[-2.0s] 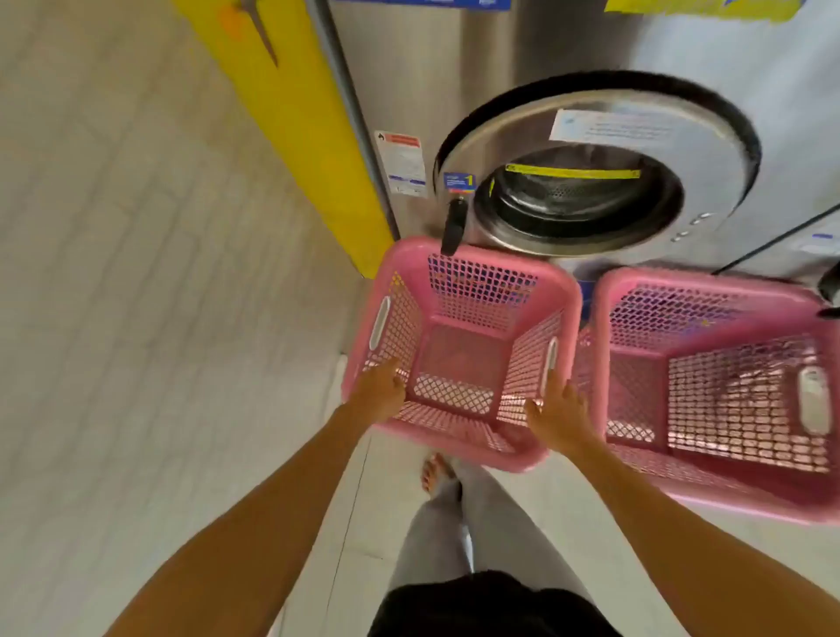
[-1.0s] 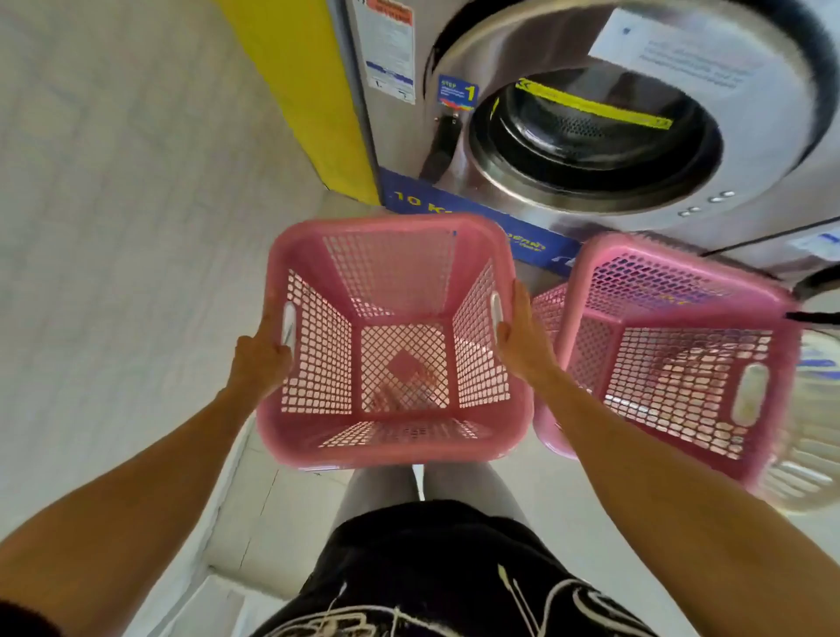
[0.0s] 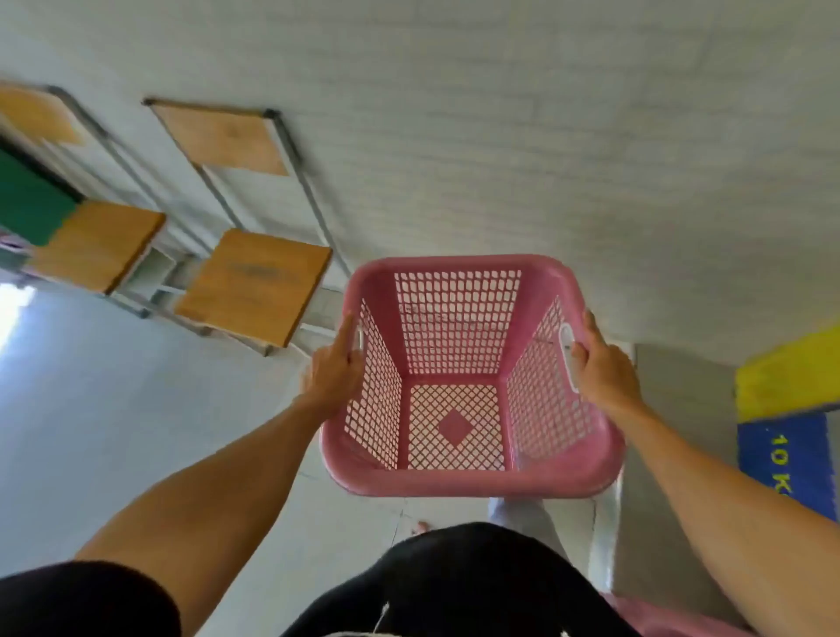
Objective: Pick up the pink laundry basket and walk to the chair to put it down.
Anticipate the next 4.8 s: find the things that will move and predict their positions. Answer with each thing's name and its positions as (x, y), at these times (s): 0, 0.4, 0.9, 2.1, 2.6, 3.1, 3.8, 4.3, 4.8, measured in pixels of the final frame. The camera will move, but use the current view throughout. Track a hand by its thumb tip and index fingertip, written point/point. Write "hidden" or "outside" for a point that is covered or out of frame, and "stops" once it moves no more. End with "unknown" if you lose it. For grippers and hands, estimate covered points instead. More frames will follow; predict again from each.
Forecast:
pink laundry basket: (466, 378) (282, 462) (139, 457) outside outside outside outside outside outside
left hand: (356, 348)/(352, 305) (150, 489)/(124, 441) outside outside outside outside outside outside outside
right hand: (582, 342)/(594, 309) (380, 352)/(383, 314) (206, 315)/(196, 284) outside outside outside outside (9, 359)/(25, 331) (59, 378)/(75, 352)

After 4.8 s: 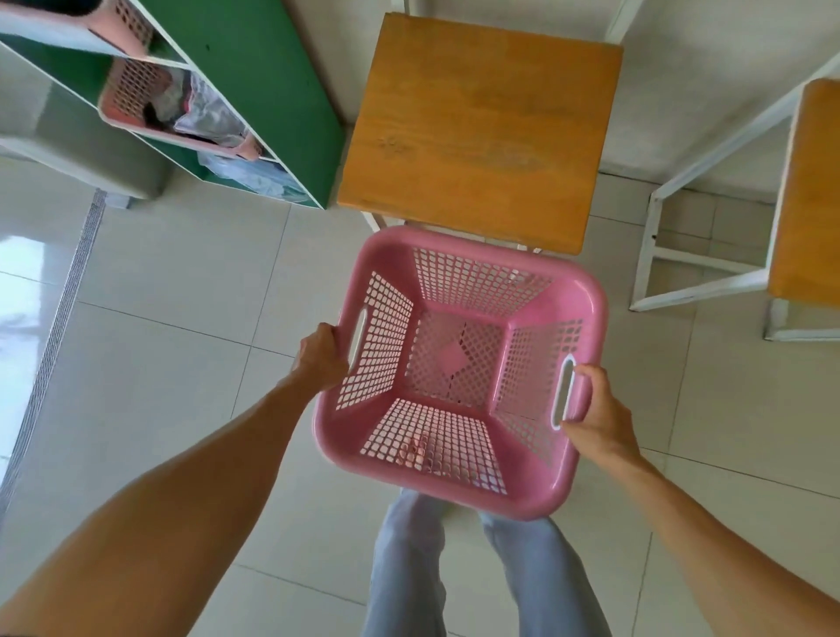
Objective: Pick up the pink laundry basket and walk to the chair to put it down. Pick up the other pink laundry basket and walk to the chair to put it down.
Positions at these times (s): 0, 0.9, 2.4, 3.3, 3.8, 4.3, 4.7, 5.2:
pink laundry basket: (459, 370) (459, 353) (411, 336) stops
left hand: (342, 357)/(335, 345) (380, 397)/(385, 379) outside outside outside outside outside outside
right hand: (571, 427)/(574, 374) (590, 429)/(599, 411) outside outside outside outside outside outside

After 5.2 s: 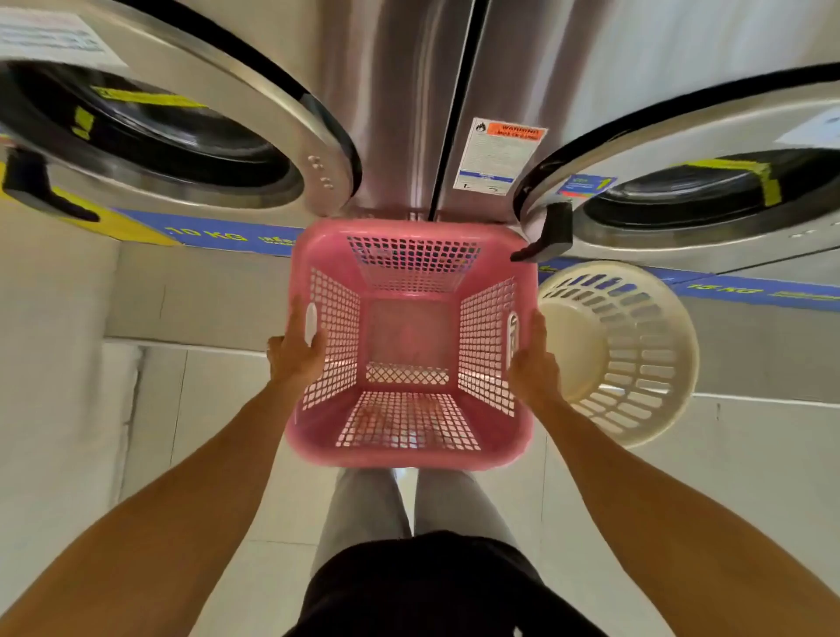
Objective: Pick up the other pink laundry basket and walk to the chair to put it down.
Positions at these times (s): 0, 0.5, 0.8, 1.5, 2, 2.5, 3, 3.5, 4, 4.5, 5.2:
pink laundry basket: (412, 344) (391, 378) (361, 394) (284, 614) outside outside outside outside outside outside outside
left hand: (321, 326)/(301, 291) (266, 389)/(248, 338) (219, 448)/(177, 399) outside outside outside outside outside outside outside outside
right hand: (527, 353)/(541, 313) (500, 354)/(510, 299) (461, 331)/(457, 282) (221, 568)/(167, 546) outside outside outside outside outside outside outside

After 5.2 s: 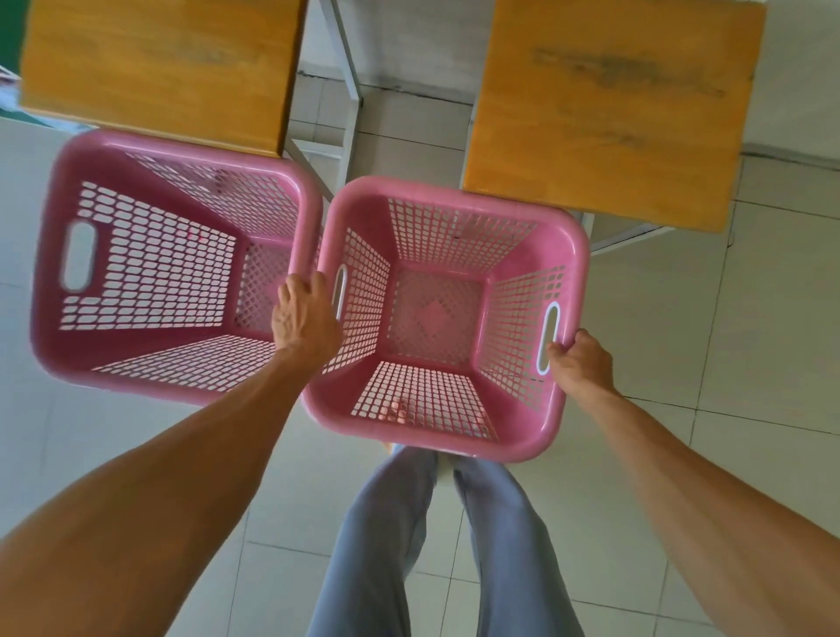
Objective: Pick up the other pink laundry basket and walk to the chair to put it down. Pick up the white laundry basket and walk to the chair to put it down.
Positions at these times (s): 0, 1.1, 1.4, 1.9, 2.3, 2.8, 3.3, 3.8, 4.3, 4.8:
left hand: (326, 322)/(318, 285) (829, 573)/(790, 507) outside outside outside outside outside outside outside outside
right hand: (555, 344)/(564, 348) outside outside outside outside outside outside outside outside outside

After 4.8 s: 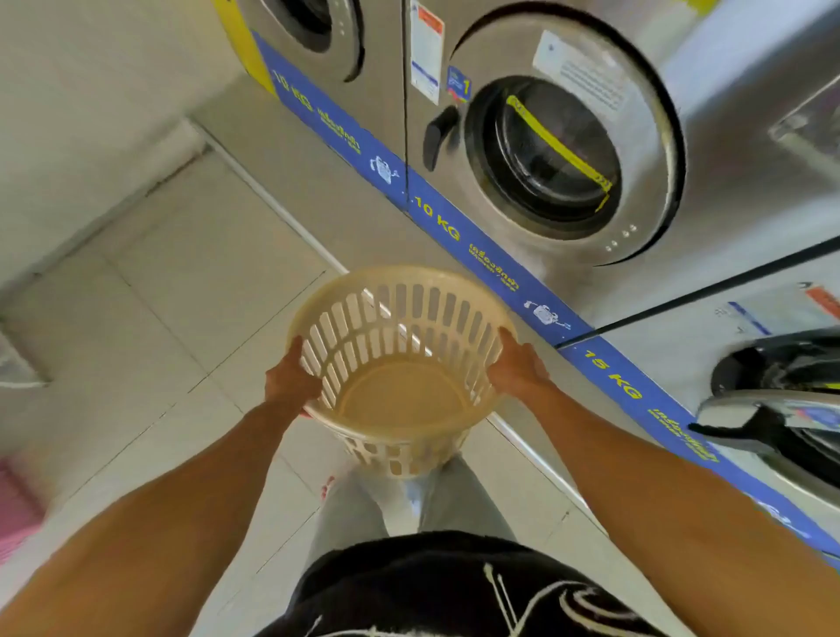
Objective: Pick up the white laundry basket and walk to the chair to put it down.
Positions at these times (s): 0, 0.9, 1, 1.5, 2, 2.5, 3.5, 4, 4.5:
round white laundry basket: (403, 365) (187, 520) (158, 542) (68, 556) outside outside (34, 438) (65, 435) (55, 444)
left hand: (307, 388)/(298, 336) outside outside outside outside outside outside (29, 499)/outside (26, 505)/outside
right hand: (497, 372)/(504, 326) (241, 488)/(222, 443) (204, 505)/(183, 462) (63, 494)/(60, 468) outside outside outside (42, 375)/(23, 375) (37, 379)/(17, 377)

